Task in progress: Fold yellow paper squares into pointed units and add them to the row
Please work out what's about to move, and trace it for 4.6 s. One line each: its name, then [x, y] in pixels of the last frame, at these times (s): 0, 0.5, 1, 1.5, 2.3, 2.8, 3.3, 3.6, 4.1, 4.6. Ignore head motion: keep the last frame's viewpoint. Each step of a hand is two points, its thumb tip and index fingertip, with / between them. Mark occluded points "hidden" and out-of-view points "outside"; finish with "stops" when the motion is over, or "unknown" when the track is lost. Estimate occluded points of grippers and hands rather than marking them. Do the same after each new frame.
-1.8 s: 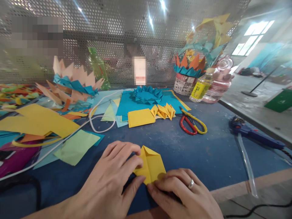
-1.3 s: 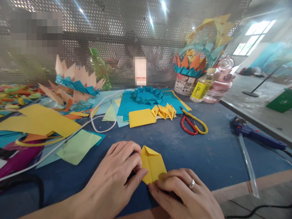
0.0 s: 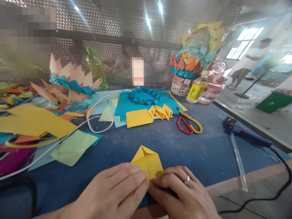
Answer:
left hand: [144, 190]/[161, 185] [145, 195]/[160, 199] [150, 197]/[163, 199] [146, 199]/[159, 197] [150, 202]/[164, 192] [156, 200]/[172, 189] [150, 196]/[171, 192] [148, 199]/[170, 201] [147, 173]/[160, 173] [151, 169]/[152, 176]
right hand: [167, 187]/[159, 189] [179, 168]/[167, 173] [164, 168]/[167, 172] [162, 166]/[165, 170] [164, 167]/[166, 167] [169, 159]/[172, 152] [172, 158]/[173, 151] [176, 156]/[172, 153] [180, 183]/[158, 181] [175, 188]/[159, 184]

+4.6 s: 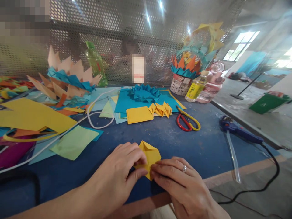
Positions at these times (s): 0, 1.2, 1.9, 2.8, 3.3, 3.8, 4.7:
partly folded yellow paper square: [150, 158] [151, 157] [150, 156] [147, 157] [147, 157] [146, 158] [142, 160]
left hand: [152, 163]/[153, 169] [155, 160]/[151, 170] [152, 161]/[152, 167] [145, 200]/[154, 180] unknown
right hand: [176, 180]/[160, 176] [175, 185]/[162, 177] [170, 181]/[159, 179] [166, 179]/[164, 190] [165, 180]/[164, 190] [165, 180]/[163, 186] [158, 179]/[155, 178]

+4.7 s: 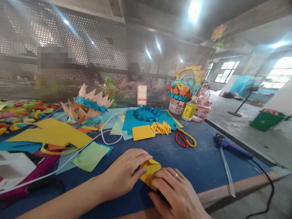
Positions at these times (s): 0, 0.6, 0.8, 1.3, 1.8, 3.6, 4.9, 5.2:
partly folded yellow paper square: [150, 172] [147, 175] [147, 179] [146, 174] [146, 173] [154, 173] [153, 170] [153, 169]
left hand: [154, 167]/[164, 160] [149, 162]/[159, 165] [151, 164]/[158, 169] [148, 160]/[150, 165] [148, 163]/[148, 170] [152, 172]/[150, 184] [154, 184]/[160, 185] [151, 176]/[157, 183]
right hand: [164, 187]/[161, 188] [164, 185]/[163, 184] [163, 186]/[162, 188] [160, 195]/[158, 188] [163, 176]/[158, 181] [155, 102]/[153, 96] [172, 184]/[163, 182] [168, 184]/[164, 186]

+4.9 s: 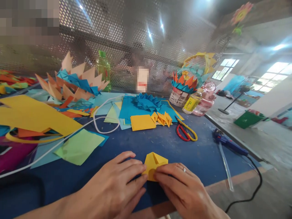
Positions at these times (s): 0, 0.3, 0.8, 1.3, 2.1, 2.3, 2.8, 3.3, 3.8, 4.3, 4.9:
partly folded yellow paper square: [154, 165] [155, 165] [154, 163] [155, 162] [155, 163] [156, 163] [156, 164] [158, 163] [157, 164] [154, 166] [161, 167]
left hand: [159, 186]/[163, 183] [157, 178]/[160, 181] [152, 172]/[157, 176] [156, 172]/[161, 174] [154, 175]/[160, 177] [154, 174]/[159, 178] [155, 174]/[158, 177] [155, 176]/[158, 179] [154, 177]/[158, 179] [154, 180]/[157, 186] [152, 176]/[154, 172]
right hand: [175, 181]/[165, 178] [170, 179]/[166, 183] [170, 172]/[170, 178] [170, 171]/[170, 178] [169, 170]/[170, 165] [171, 170]/[170, 163] [175, 167]/[172, 154] [181, 163]/[174, 155] [181, 162]/[172, 154] [168, 158]/[164, 151] [177, 156]/[173, 153]

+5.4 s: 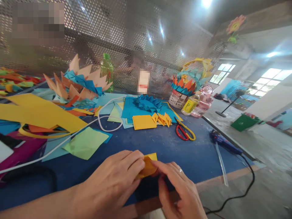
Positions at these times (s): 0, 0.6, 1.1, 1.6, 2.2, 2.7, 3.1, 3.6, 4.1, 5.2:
partly folded yellow paper square: [148, 166] [147, 178] [149, 176] [153, 173] [148, 165] [151, 162] stops
left hand: [160, 184]/[158, 176] [159, 194]/[158, 170] [167, 193]/[163, 161] [159, 188]/[164, 168] [155, 188]/[157, 173] [156, 168]/[161, 179] [159, 162]/[155, 174] [156, 161]/[152, 173] [157, 159]/[153, 170] [147, 164]/[160, 167]
right hand: [174, 179]/[164, 161] [172, 167]/[163, 167] [172, 174]/[164, 161] [172, 164]/[167, 171] [170, 172]/[163, 175] [170, 172]/[167, 174] [170, 171]/[170, 173] [170, 167]/[172, 172] [172, 167]/[172, 173] [175, 171]/[166, 158]

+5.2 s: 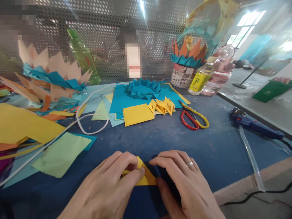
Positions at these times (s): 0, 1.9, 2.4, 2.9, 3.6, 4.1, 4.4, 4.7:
partly folded yellow paper square: [143, 173] [135, 168] [143, 174] [133, 174] [129, 189] [127, 196] [128, 197] [128, 200]
left hand: [134, 177]/[152, 178] [146, 201]/[161, 182] outside/[153, 164] [130, 161]/[140, 148] [136, 166]/[153, 160] [134, 171]/[149, 174] [132, 175]/[149, 177] [134, 182]/[150, 185]
right hand: [176, 178]/[162, 164] [168, 180]/[160, 183] [168, 180]/[158, 182] [175, 182]/[156, 180] [173, 186]/[154, 179] [175, 180]/[153, 168] [181, 194]/[158, 183] [177, 190]/[156, 178]

